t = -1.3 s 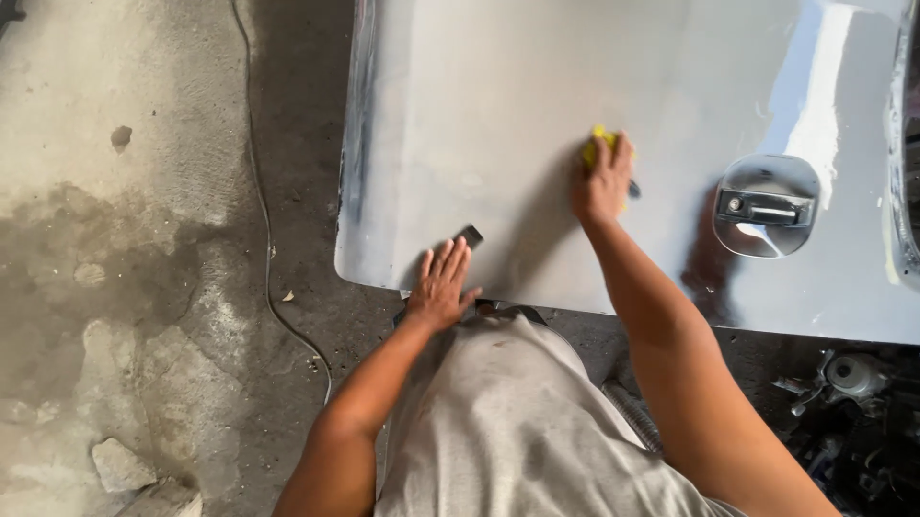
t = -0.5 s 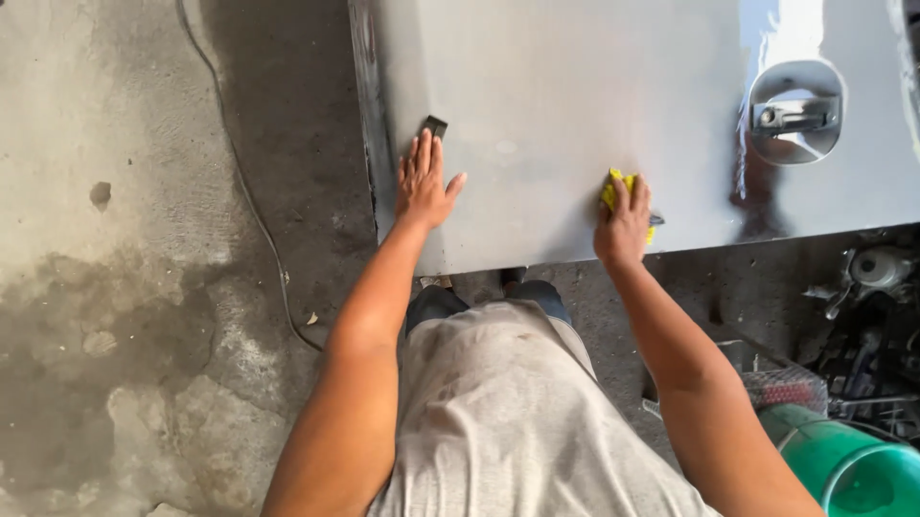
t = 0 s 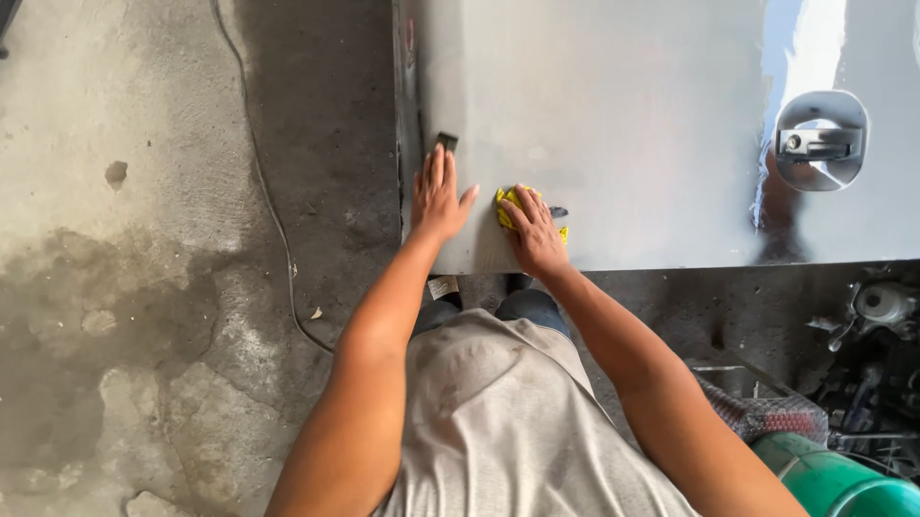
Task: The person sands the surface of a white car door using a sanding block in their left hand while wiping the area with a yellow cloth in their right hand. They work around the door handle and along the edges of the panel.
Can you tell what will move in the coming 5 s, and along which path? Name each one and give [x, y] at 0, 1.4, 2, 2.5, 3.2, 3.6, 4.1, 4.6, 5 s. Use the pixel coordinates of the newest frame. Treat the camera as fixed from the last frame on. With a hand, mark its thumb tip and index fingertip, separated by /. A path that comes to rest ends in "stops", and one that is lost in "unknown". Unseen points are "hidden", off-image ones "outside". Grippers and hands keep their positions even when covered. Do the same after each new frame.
black sanding block: [446, 144] [460, 172] [425, 122] [432, 121] [424, 152] [417, 135] [429, 232] [434, 247] [425, 121]
yellow cloth: [515, 210] [494, 205] stops
left hand: [476, 185]/[445, 149] [479, 223]/[459, 181] [456, 180]/[425, 137] [464, 172]/[431, 136] [455, 196]/[424, 159] [454, 172]/[417, 139] [436, 290]/[422, 241] [438, 307]/[429, 257] [448, 165]/[423, 127]
right hand: [510, 230]/[504, 199] [487, 227]/[483, 196] [488, 231]/[484, 199] [488, 222]/[488, 191] stops

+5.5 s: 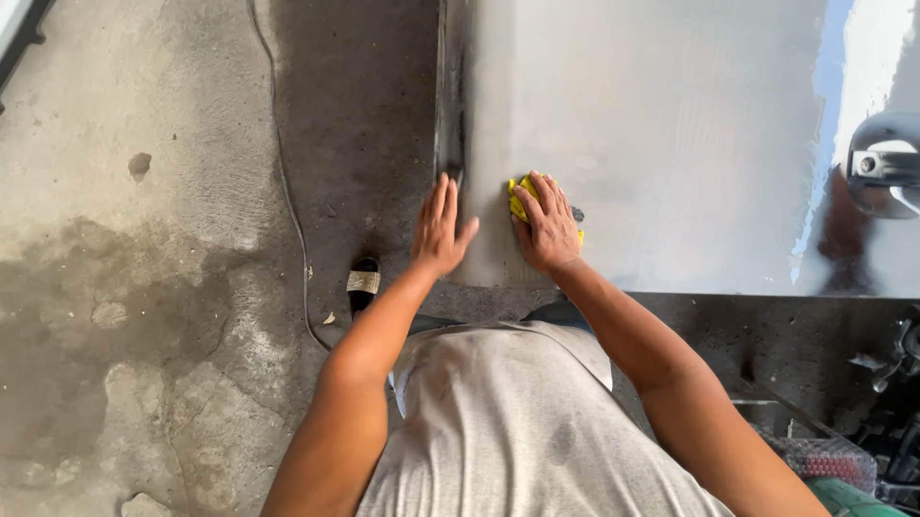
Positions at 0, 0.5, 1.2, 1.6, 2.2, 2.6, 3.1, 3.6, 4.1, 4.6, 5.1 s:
black sanding block: [453, 172] [498, 243] [494, 201] [475, 154] [496, 267] [521, 271] [504, 265] [514, 253] [490, 192] [496, 138] [491, 94]
left hand: [475, 219]/[450, 179] [486, 293]/[486, 248] [495, 264]/[491, 217] [493, 222]/[482, 178] [481, 323]/[490, 284] [494, 322]/[511, 289] [479, 315]/[493, 282] [497, 302]/[501, 263] [496, 255]/[486, 207] [508, 196]/[494, 150] [505, 157]/[491, 112]
right hand: [516, 218]/[518, 187] [516, 217]/[518, 186] [520, 217]/[520, 188] [518, 218]/[518, 189] [519, 220]/[519, 189] [518, 222]/[519, 192] [516, 221]/[517, 192] [534, 205]/[540, 178] [531, 208]/[538, 180] stops

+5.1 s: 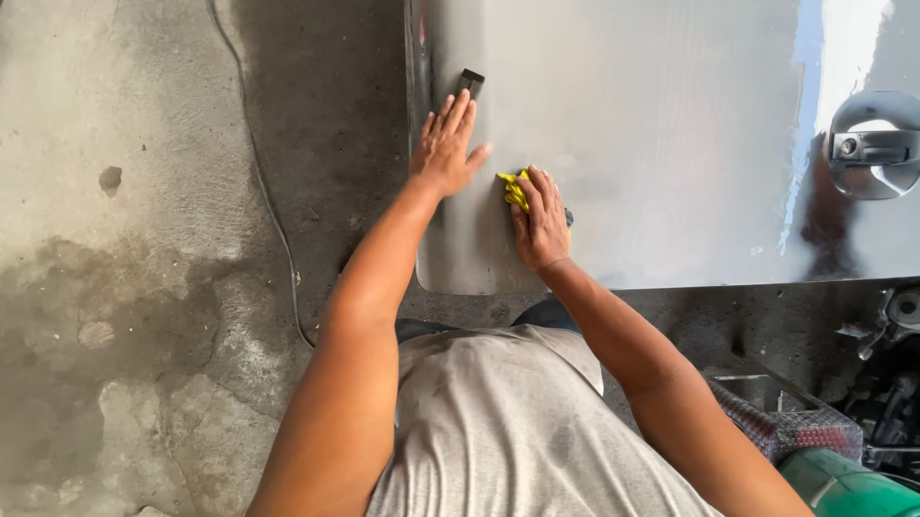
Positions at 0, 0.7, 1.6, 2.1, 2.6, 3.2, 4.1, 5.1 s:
black sanding block: [469, 85] [477, 88] [477, 215] [505, 219] [496, 114] [498, 77] [491, 261] [607, 200]
yellow cloth: [517, 191] [519, 192] [522, 258] [570, 171] [569, 181] [565, 180] [532, 112] [652, 196]
left hand: [488, 149]/[471, 103] [493, 146]/[477, 100] [485, 272]/[478, 228] [501, 288]/[499, 233] [509, 176]/[492, 123] [521, 140]/[498, 91] [485, 318]/[488, 274] [600, 242]/[605, 215]
right hand: [517, 205]/[521, 178] [512, 210]/[517, 181] [528, 281]/[507, 254] [561, 188]/[568, 161] [556, 195]/[563, 169] [557, 198]/[563, 170] [525, 133]/[527, 100] [635, 219]/[646, 185]

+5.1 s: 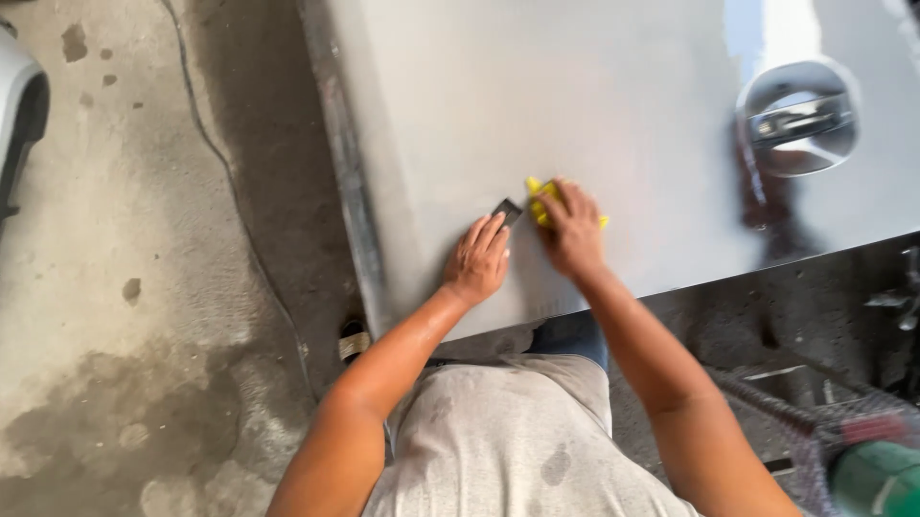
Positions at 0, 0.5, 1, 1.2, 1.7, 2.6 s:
black sanding block: [505, 214] [574, 227] [756, 277] [823, 319] outside outside
yellow cloth: [551, 203] [607, 223] [787, 291] [864, 340] outside outside
left hand: [506, 254]/[506, 228] [580, 248]/[573, 236] [746, 305]/[751, 284] [808, 346]/[816, 325] outside outside
right hand: [542, 226]/[541, 193] [610, 210]/[601, 208] [781, 283]/[786, 267] [861, 334]/[870, 319] outside outside

